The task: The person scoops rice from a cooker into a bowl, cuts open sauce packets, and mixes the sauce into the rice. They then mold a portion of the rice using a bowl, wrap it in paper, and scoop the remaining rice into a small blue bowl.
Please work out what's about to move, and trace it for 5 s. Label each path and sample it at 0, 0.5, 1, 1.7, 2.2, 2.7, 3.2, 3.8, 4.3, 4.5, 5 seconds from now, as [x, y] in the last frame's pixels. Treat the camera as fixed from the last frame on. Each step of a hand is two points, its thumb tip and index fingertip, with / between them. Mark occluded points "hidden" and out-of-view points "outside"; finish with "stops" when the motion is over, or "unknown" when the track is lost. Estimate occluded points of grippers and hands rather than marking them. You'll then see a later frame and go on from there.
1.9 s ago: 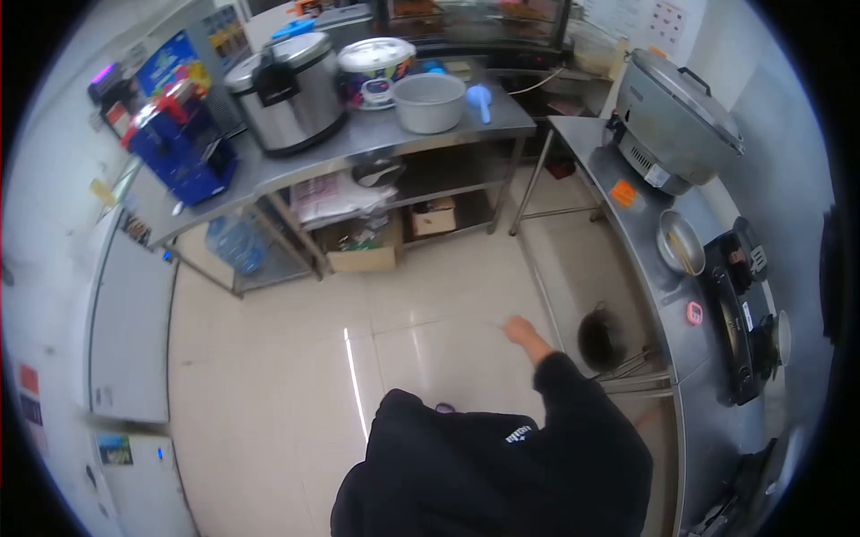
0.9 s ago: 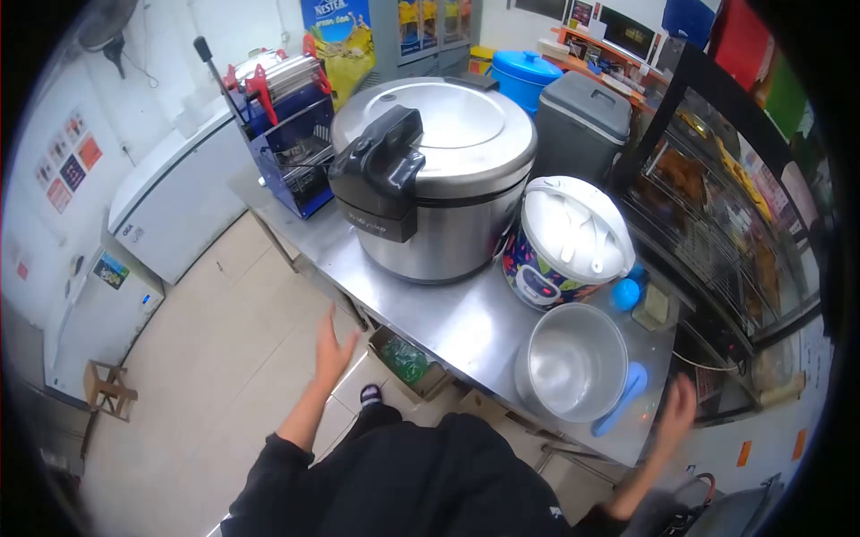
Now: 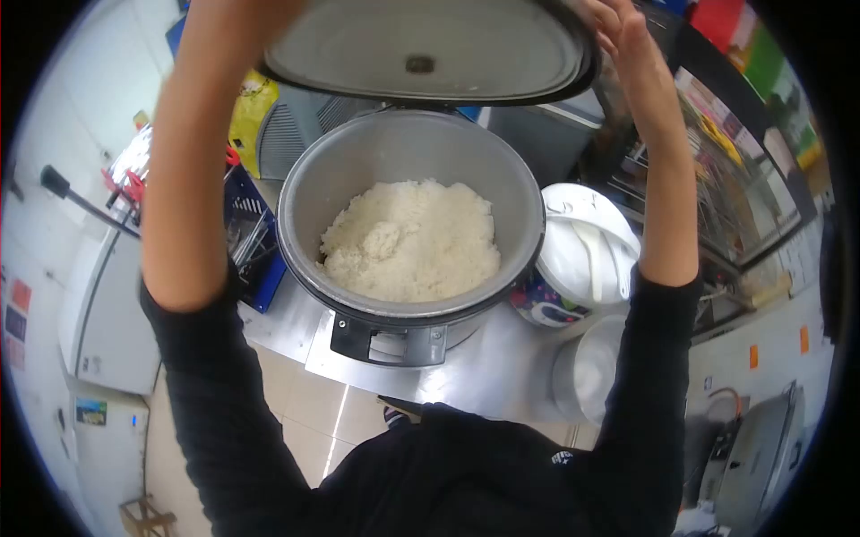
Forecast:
blue plastic rice scoop: [648, 360] [648, 360] [648, 360] [657, 349] [431, 168] [403, 229] [406, 226] [420, 251] [527, 175] [665, 244] [648, 336]

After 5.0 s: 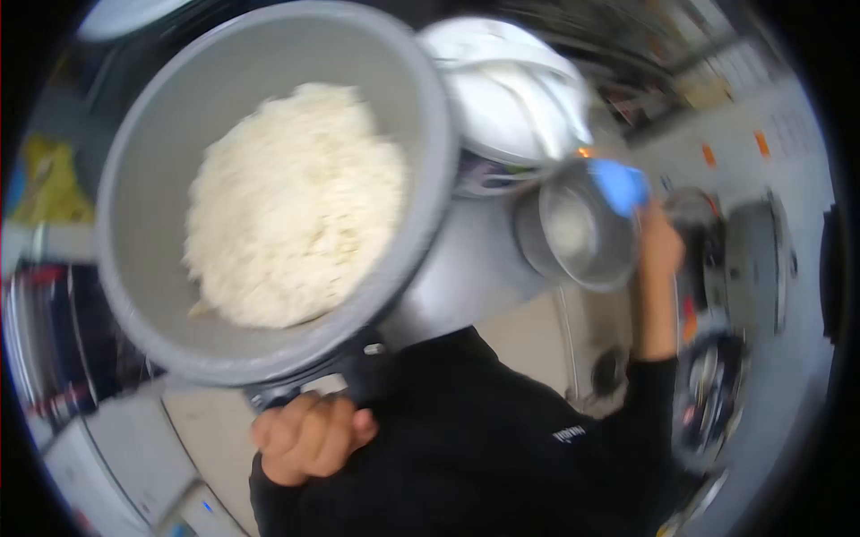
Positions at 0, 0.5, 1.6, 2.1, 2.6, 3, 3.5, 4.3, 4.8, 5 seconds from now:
large silver rice cooker lid: [132, 13] [132, 13] [132, 13] [132, 13] [132, 13] [132, 13] [132, 13] hidden hidden [275, 151]
blue plastic rice scoop: [619, 185] [293, 96] [332, 227] [361, 94] [654, 175] [598, 167] [430, 93] [280, 152] [280, 152] hidden
left hand: [357, 409]/[337, 401] [365, 403]/[334, 398] [373, 402]/[335, 395] [371, 399]/[337, 400] [374, 409]/[327, 387] [391, 412]/[341, 396] [392, 428]/[342, 409] [372, 399]/[344, 408] [388, 401]/[339, 385] [380, 403]/[323, 383]
right hand: [642, 211]/[654, 198] [299, 89]/[295, 75] [305, 222]/[316, 200] [293, 107]/[324, 124] [677, 205]/[678, 196] [645, 200]/[641, 178] [634, 166]/[601, 119] unknown

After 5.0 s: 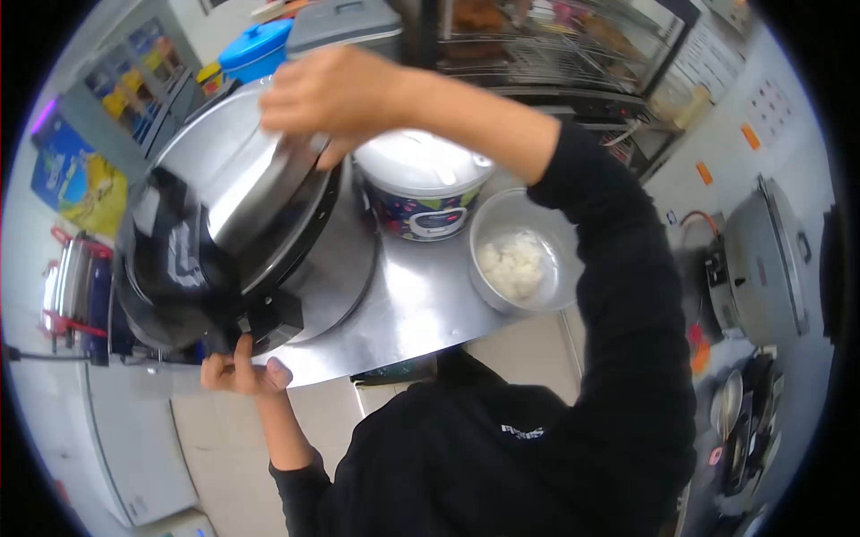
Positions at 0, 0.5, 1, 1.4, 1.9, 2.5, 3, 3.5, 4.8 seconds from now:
large silver rice cooker lid: [228, 201] [227, 173] stops
orange sauce packet: hidden [732, 348] [706, 348] [745, 324] [741, 294] [747, 300] [741, 305] [731, 310] [681, 252]
left hand: [269, 358]/[241, 338] [393, 387]/[367, 378] [689, 309]/[683, 293] [705, 316]/[704, 325] [705, 294]/[703, 282] [713, 301]/[713, 291] [709, 307]/[709, 297] [699, 316]/[701, 308] [560, 233]/[560, 220]
right hand: [323, 150]/[283, 125] [596, 282]/[602, 272] [706, 357]/[704, 359] [715, 327]/[713, 327] [694, 330]/[697, 325] [698, 330]/[697, 328] [697, 330]/[699, 332] [693, 326]/[694, 331] [635, 245]/[629, 224]

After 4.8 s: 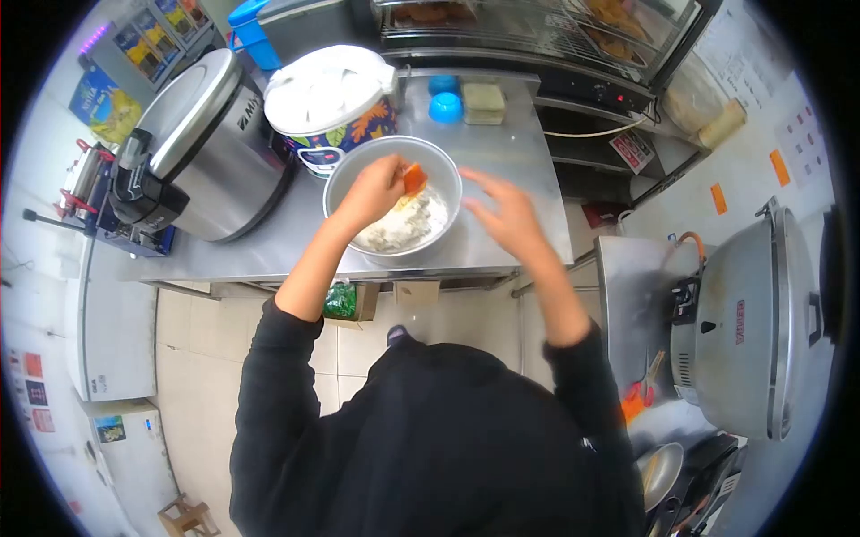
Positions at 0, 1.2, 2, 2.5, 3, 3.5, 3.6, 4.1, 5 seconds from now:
orange sauce packet: [411, 179] [403, 200] [400, 198] [399, 186] [409, 188] [420, 191] [392, 194] hidden hidden
left hand: [397, 181]/[403, 169] [299, 231]/[295, 222] [291, 237]/[282, 222] stops
right hand: [466, 203]/[465, 177] [416, 196]/[413, 193] [403, 196]/[412, 198] [405, 183]/[405, 181] [385, 181]/[392, 181] [419, 194]/[422, 196] [390, 192]/[394, 192] [355, 194]/[365, 191] [356, 216]/[359, 209]

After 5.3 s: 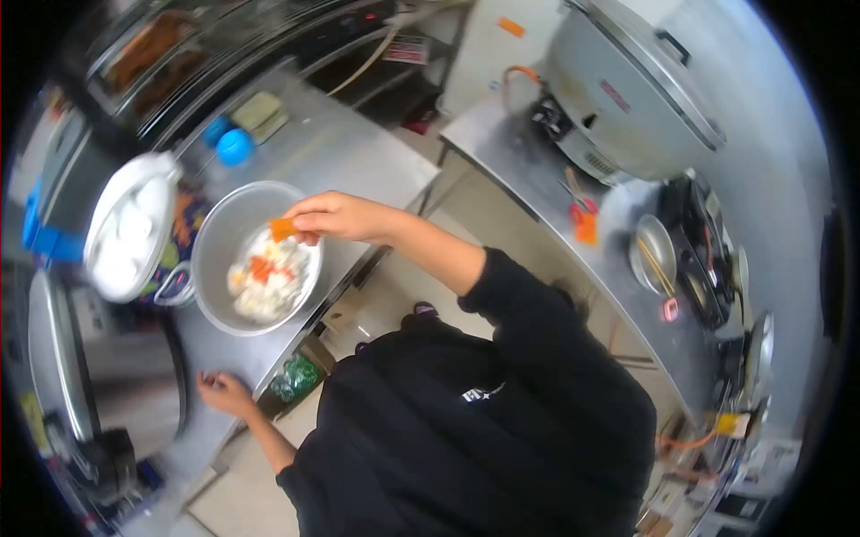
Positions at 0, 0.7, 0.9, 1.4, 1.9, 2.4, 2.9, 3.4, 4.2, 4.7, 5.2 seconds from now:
gray metal mixing bowl: [257, 258] [257, 258] [257, 258] [274, 235] [269, 236] [269, 236] [272, 229] [278, 223] stops
orange sauce packet: [284, 228] [582, 186] [583, 190] [583, 190] [583, 190] [583, 190] [583, 190] hidden hidden hidden hidden
white plastic rice paddle: hidden hidden hidden [128, 246] [128, 246] [152, 238] [299, 221] [278, 252] [295, 224] [306, 234] [275, 246]
left hand: [217, 377]/[200, 370] [291, 409]/[287, 422] [274, 390]/[268, 399] [274, 293]/[245, 292] [129, 302]/[111, 294] [165, 344]/[149, 340] [250, 275]/[230, 251] [249, 272]/[229, 250] [243, 263]/[230, 243] stops
right hand: [296, 223]/[282, 231] [590, 190]/[589, 184] [537, 171]/[540, 164] [248, 188]/[239, 175] [116, 246]/[113, 227] [145, 251]/[143, 255] [304, 214]/[308, 214] [296, 236]/[296, 237] [314, 199]/[317, 198] [321, 216]/[323, 213] [290, 230]/[290, 227]

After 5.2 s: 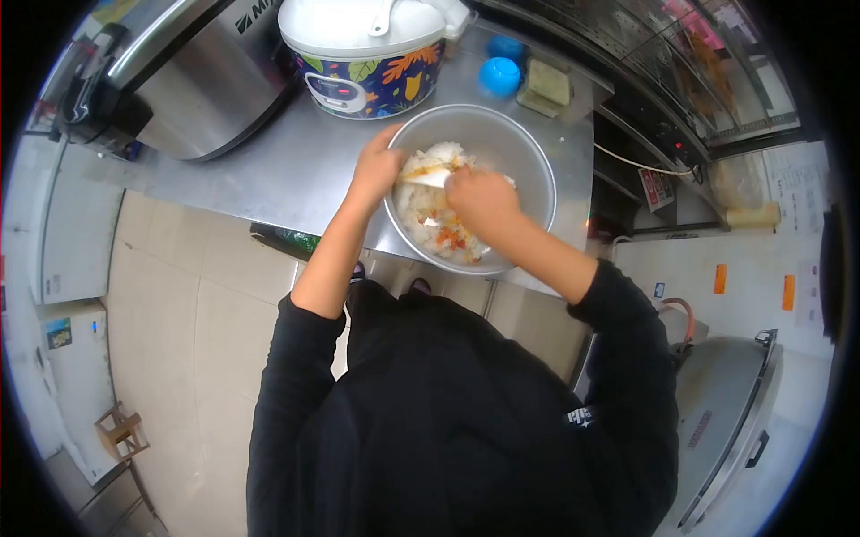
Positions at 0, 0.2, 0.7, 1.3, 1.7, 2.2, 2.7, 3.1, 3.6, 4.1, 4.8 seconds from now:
white plastic rice paddle: [433, 177] [466, 200] [468, 202] [466, 216] [475, 214] [443, 203] [441, 190] [452, 147] [461, 164] [472, 164] [462, 211]
left hand: [401, 158]/[414, 131] [400, 159]/[412, 130] [400, 158]/[413, 129] [403, 159]/[416, 130] [401, 159]/[416, 131] [409, 129]/[417, 128] [407, 129]/[411, 128] [408, 133]/[413, 132] [402, 138]/[405, 133] [416, 137]/[423, 123] [420, 144]/[439, 128]
right hand: [462, 192]/[465, 190] [508, 214]/[511, 215] [504, 222]/[505, 223] [504, 221]/[508, 223] [517, 215]/[516, 217] [479, 213]/[479, 213] [471, 198]/[473, 199] [486, 163]/[487, 164] [500, 179]/[502, 182] [503, 187]/[502, 190] [478, 232]/[483, 236]

